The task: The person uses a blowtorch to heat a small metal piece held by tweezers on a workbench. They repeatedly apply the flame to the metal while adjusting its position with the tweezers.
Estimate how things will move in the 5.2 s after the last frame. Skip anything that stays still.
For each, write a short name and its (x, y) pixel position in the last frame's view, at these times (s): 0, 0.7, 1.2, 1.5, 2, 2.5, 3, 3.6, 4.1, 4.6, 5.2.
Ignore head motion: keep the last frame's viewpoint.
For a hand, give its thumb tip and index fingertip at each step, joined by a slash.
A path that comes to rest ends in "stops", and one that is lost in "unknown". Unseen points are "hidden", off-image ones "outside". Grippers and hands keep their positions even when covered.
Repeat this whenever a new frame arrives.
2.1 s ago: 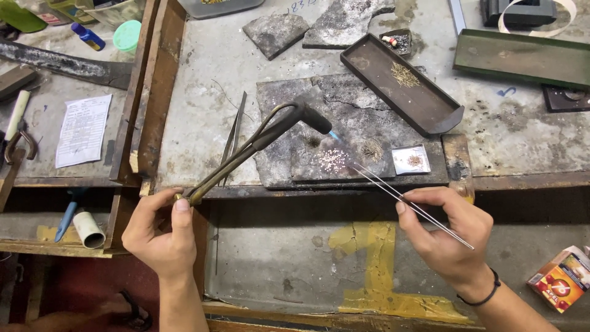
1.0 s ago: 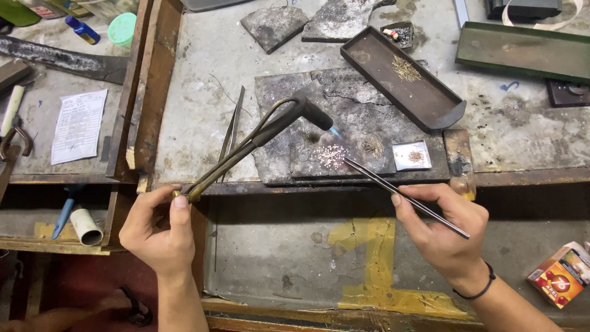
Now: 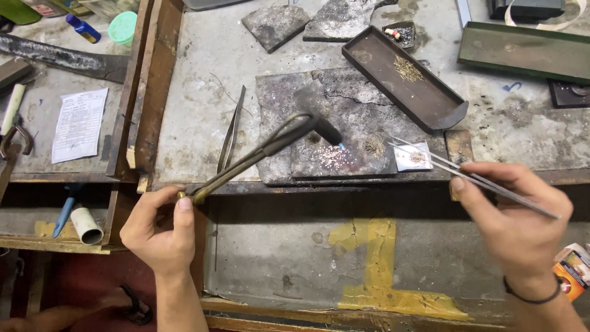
brass blowtorch with black head: (259, 155) (262, 157) (265, 157) (272, 158) (278, 156) (283, 159) (284, 158) (284, 159) (262, 151) (231, 145) (247, 147)
long steel tweezers: (474, 179) (466, 186) (477, 193) (442, 193) (441, 194) (440, 195) (437, 195) (433, 195) (441, 198) (437, 183) (468, 184)
left hand: (183, 197)/(179, 189) (186, 196)/(182, 189) (188, 196)/(185, 189) (195, 196)/(191, 189) (203, 192)/(200, 186) (208, 192)/(204, 186) (208, 192)/(204, 187) (207, 193)/(205, 186) (188, 193)/(186, 186) (166, 197)/(165, 189) (176, 197)/(174, 188)
right hand: (456, 179)/(465, 167) (452, 179)/(457, 175) (449, 186)/(454, 183) (431, 193)/(434, 189) (427, 194)/(430, 190) (426, 194)/(430, 191) (425, 194)/(429, 192) (420, 195)/(423, 191) (427, 194)/(430, 190) (424, 184)/(429, 178) (448, 182)/(453, 175)

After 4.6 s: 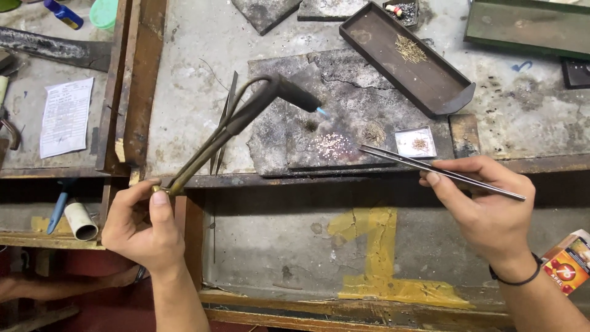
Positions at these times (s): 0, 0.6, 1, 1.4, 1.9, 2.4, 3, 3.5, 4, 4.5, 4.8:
brass blowtorch with black head: (224, 136) (240, 138) (239, 141) (233, 132) (238, 135) (232, 132) (245, 142) (248, 151) (252, 153) (262, 153) (271, 157)
long steel tweezers: (442, 172) (476, 173) (541, 170) (561, 162) (489, 173) (461, 175) (456, 174) (467, 172) (447, 174) stops
left hand: (157, 191)/(155, 183) (167, 191)/(165, 182) (168, 192)/(167, 184) (167, 188)/(165, 178) (176, 188)/(173, 179) (192, 185)/(176, 180) (196, 189)/(180, 180) (192, 201)/(174, 182) (183, 197)/(180, 185) (187, 195)/(187, 186) (197, 193)/(196, 187)
right hand: (429, 173)/(435, 167) (454, 172)/(460, 164) (517, 160)/(526, 159) (534, 154)/(553, 148) (471, 175)/(476, 163) (446, 173)/(454, 165) (443, 170)/(447, 165) (449, 170)/(452, 165) (436, 178)/(441, 171) stops

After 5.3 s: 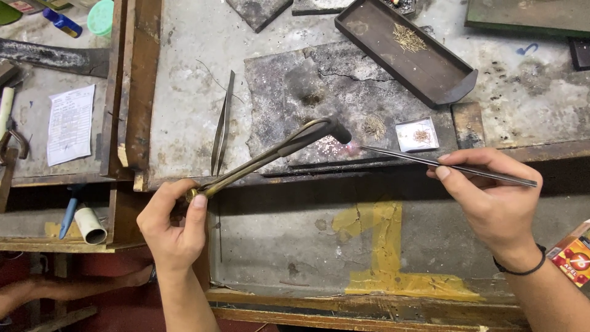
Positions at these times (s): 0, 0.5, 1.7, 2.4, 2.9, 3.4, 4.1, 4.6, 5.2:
brass blowtorch with black head: (274, 156) (275, 155) (260, 150) (269, 154) (270, 154) (234, 144) (237, 149) (239, 150) (250, 153)
long steel tweezers: (448, 165) (446, 165) (443, 165) (442, 166) (443, 166) (456, 163) (535, 155) (539, 155) (465, 174)
left hand: (198, 196)/(196, 185) (201, 194)/(198, 185) (187, 195)/(185, 184) (195, 196)/(194, 185) (197, 196)/(195, 185) (172, 196)/(171, 183) (173, 200)/(171, 187) (176, 199)/(172, 186) (181, 198)/(179, 188)
right hand: (440, 167)/(444, 161) (437, 167)/(440, 161) (434, 168)/(438, 161) (433, 169)/(438, 162) (432, 168)/(437, 161) (448, 165)/(452, 160) (523, 153)/(519, 149) (526, 152)/(522, 146) (452, 173)/(459, 166)

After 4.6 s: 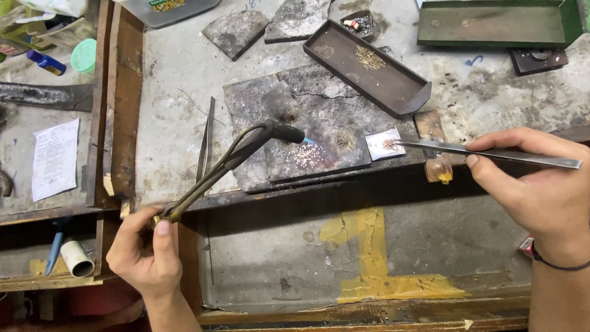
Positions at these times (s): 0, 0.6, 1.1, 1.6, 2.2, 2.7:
long steel tweezers: (487, 153) (428, 176) (411, 165) (416, 164) (415, 167) (408, 171)
right hand: (476, 151)/(472, 147) (416, 175)/(421, 169) (405, 169)/(406, 160) (411, 168)/(411, 160) (408, 172)/(409, 162) (402, 176)/(401, 164)

